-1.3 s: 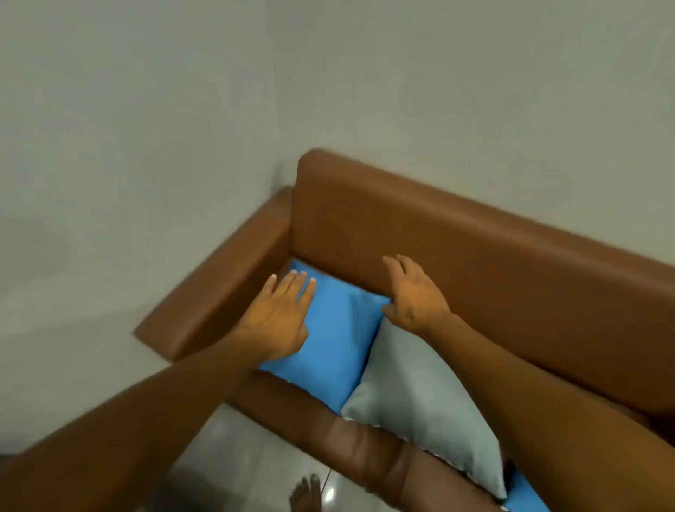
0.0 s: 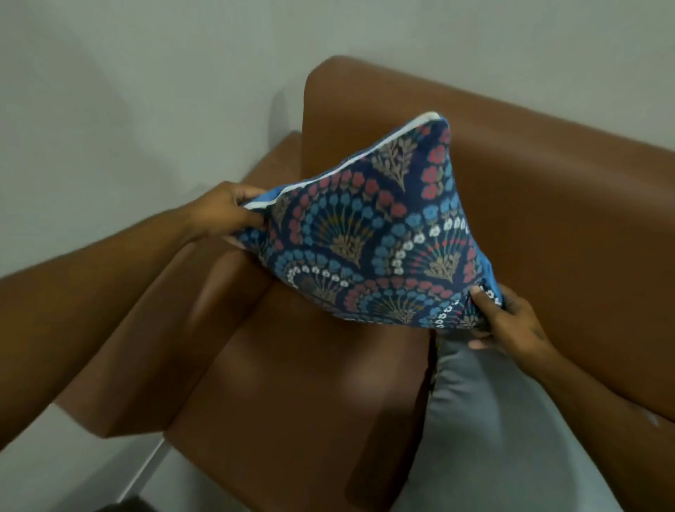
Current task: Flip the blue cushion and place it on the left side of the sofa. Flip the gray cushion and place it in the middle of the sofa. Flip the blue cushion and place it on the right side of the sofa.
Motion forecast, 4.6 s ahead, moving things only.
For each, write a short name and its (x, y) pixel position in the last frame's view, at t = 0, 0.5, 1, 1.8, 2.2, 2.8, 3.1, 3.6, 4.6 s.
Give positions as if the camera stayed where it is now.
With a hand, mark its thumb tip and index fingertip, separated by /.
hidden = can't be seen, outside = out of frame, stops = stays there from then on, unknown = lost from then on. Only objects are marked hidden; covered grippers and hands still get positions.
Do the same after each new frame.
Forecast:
blue cushion with fan pattern: (374, 238) (370, 219) (347, 225) stops
gray cushion with cream floral front: (501, 438) (501, 438) (501, 438) (505, 460) (614, 335) (609, 322) (616, 324) outside outside
right hand: (469, 293)/(468, 284) (456, 291)/(463, 263) (537, 389)/(544, 342) (637, 494)/(628, 423) outside outside outside outside outside

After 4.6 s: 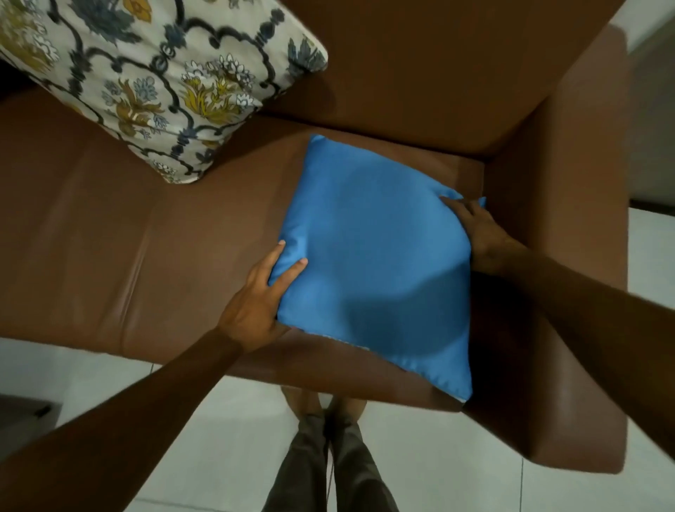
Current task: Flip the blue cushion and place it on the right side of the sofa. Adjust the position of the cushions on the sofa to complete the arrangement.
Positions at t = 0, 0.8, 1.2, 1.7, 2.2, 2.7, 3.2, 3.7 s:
gray cushion with cream floral front: (148, 63) (148, 63) (148, 63) (148, 63) (121, 1) (159, 11) (187, 1) (187, 1)
blue cushion with fan pattern: (380, 259) (464, 57) (461, 61) (471, 82) (471, 82) (471, 82) hidden hidden
left hand: (304, 319)/(301, 258) (340, 32)/outside (339, 54)/(341, 22) (221, 170)/(186, 145) (119, 91)/(145, 98) (57, 76)/(90, 98) outside outside
right hand: (446, 256)/(447, 197) (563, 117)/(586, 77) (546, 117)/(581, 72) (378, 169)/(397, 120) (176, 42)/outside (161, 8)/outside outside outside

